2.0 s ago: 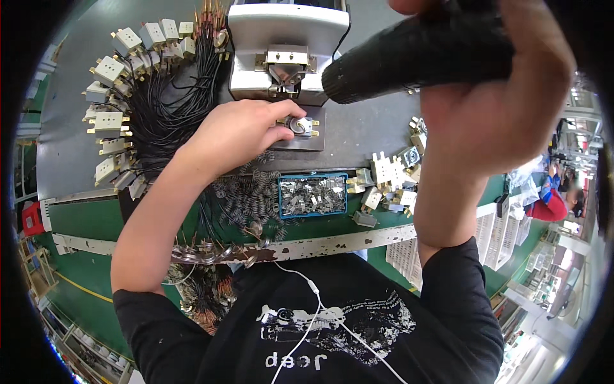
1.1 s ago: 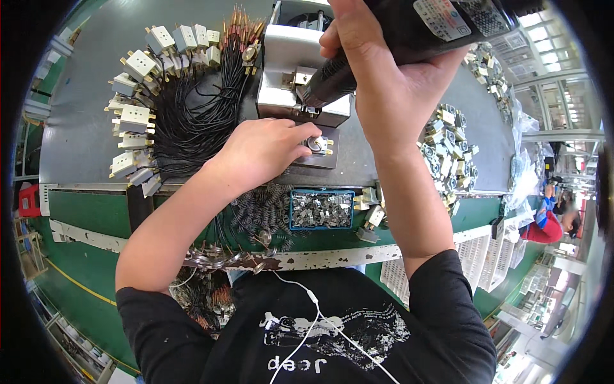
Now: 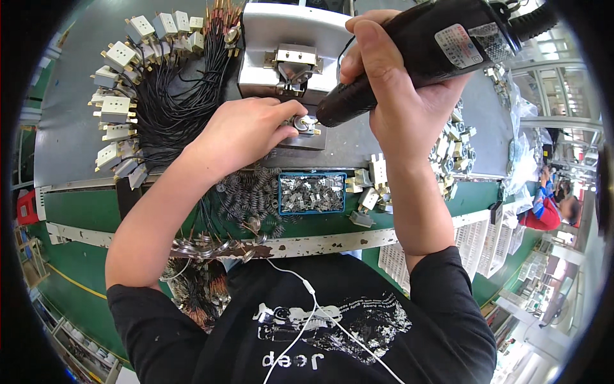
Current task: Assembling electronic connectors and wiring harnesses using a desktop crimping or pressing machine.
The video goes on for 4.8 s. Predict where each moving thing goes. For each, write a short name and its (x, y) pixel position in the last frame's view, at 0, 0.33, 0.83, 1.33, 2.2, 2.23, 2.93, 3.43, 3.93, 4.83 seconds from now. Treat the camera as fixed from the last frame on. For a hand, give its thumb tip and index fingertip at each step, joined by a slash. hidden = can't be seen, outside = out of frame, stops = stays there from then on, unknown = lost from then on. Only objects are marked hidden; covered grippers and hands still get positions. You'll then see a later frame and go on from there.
black electric screwdriver: (422, 53) (413, 57) (414, 66) (386, 61) (417, 18) (417, 17) outside (419, 45) (375, 36) (384, 41)
left hand: (293, 132)/(296, 114) (293, 133)/(296, 115) (291, 133)/(294, 115) (286, 133)/(292, 116) (312, 205)/(316, 201) (312, 206)/(316, 202) (298, 167)/(302, 161) (287, 134)/(285, 128) (281, 136)/(280, 130) (279, 137)/(279, 130)
right hand: (369, 67)/(387, 62) (346, 40)/(352, 34) (325, 62)/(338, 53) (318, 30)/outside outside outside outside outside (291, 44)/outside (301, 14)/outside

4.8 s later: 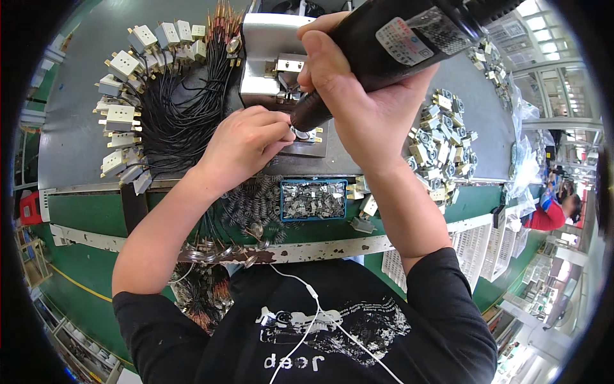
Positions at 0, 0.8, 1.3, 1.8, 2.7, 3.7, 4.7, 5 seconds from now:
black electric screwdriver: (384, 48) (383, 48) (378, 45) (359, 50) (425, 43) (410, 39) stops
thermostat assembly with round metal cap and black lead: (304, 134) (306, 135) (305, 134) (306, 135) (305, 144) (201, 50) stops
grey thermostat body with brass terminals: hidden hidden hidden hidden hidden (341, 149) (299, 130) (308, 131)
left hand: (282, 143)/(282, 137) (283, 143)/(283, 136) (284, 142)/(283, 136) (288, 143)/(280, 129) (289, 159)/(303, 140) (228, 117)/(227, 105) (211, 136)/(216, 125) (230, 134)/(233, 118)
right hand: (302, 24)/outside (305, 44)/(313, 36) (293, 53)/outside (286, 52)/outside (400, 25)/outside (333, 162)/(324, 121) (307, 143)/(307, 132) (243, 232)/(248, 216)

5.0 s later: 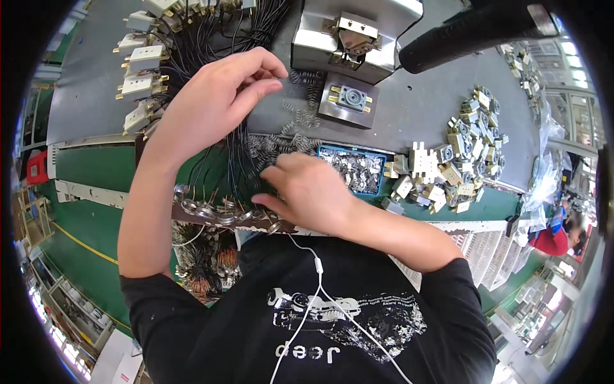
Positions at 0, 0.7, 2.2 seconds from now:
black lead with round metal capsule: hidden (333, 140) (362, 123)
left hand: (269, 89)/(275, 73) (343, 103)/(343, 93) (316, 130)/(315, 122)
right hand: (266, 198)/(273, 182) (348, 154)/(351, 149) (364, 125)/(351, 122)

